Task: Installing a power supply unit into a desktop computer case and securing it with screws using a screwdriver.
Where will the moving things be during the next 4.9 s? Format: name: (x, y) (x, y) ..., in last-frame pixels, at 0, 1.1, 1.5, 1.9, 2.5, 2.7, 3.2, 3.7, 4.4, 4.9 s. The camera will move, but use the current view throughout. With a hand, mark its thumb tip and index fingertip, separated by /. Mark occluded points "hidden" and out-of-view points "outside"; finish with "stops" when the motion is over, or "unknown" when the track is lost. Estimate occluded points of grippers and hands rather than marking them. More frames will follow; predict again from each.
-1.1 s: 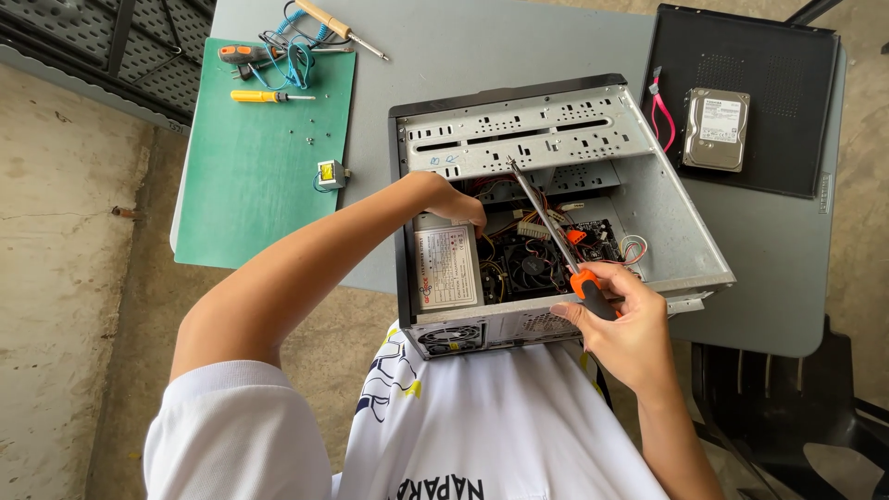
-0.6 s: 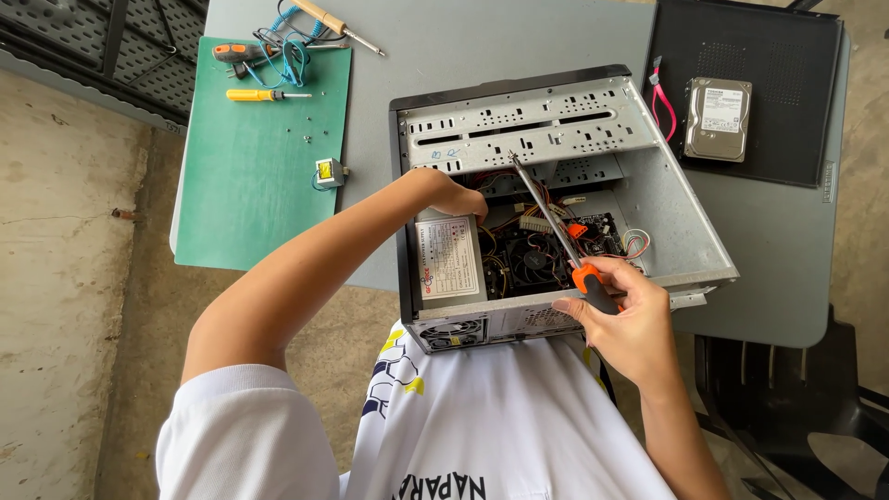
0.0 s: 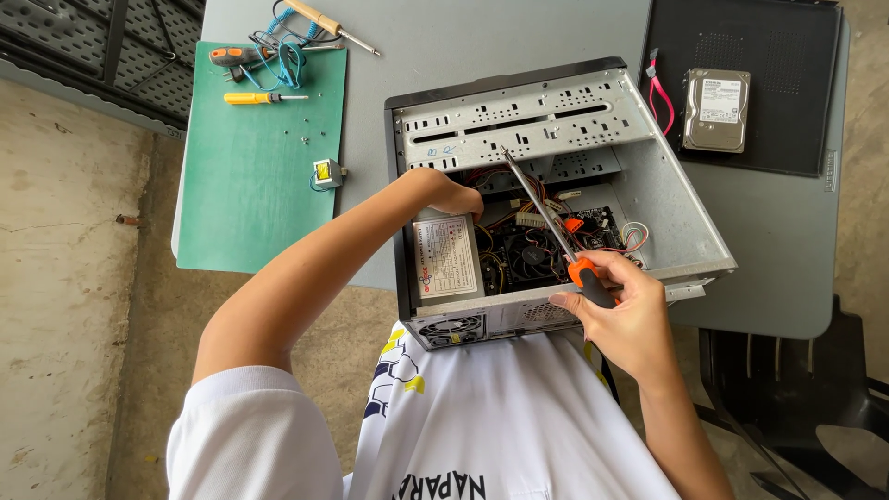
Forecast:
long screwdriver with orange and black handle: (572, 260) (573, 265) (626, 351) (596, 459) (558, 457) (572, 455) (570, 449) (567, 448) (568, 453) (568, 458)
left hand: (467, 207)/(471, 226) (468, 206)/(472, 212) (478, 217)/(457, 225) (477, 222)/(461, 231) (481, 223)/(461, 230) (482, 224)/(459, 234) (480, 223)/(459, 233) (480, 225)/(460, 230) (476, 222)/(457, 231) (477, 223)/(454, 233)
right hand: (560, 290)/(579, 259) (561, 299)/(577, 268) (611, 383)/(621, 349) (598, 499)/(597, 455) (562, 492)/(556, 457) (573, 493)/(576, 447) (573, 486)/(576, 448) (573, 489)/(572, 453) (570, 489)/(564, 475) (560, 483)/(570, 489)

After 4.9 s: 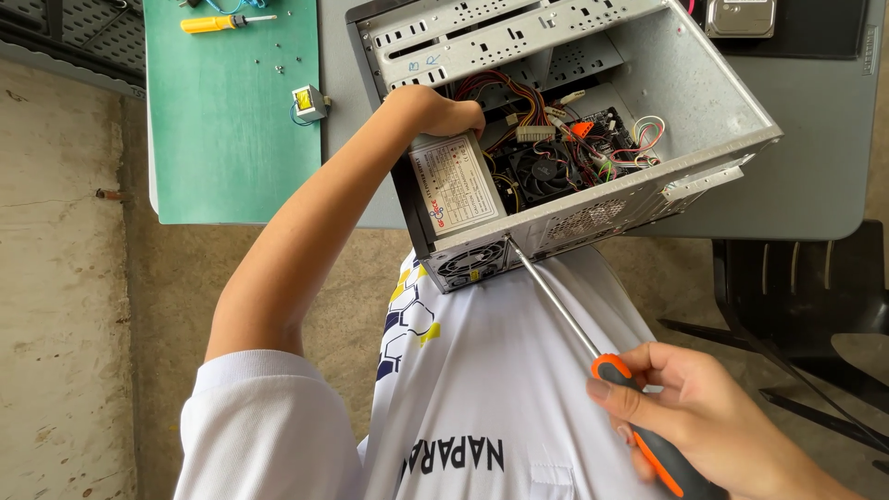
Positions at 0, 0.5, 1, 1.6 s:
right hand: (595, 385)/(604, 391) (581, 384)/(585, 394) (605, 347)/(541, 342) (607, 360)/(558, 368)

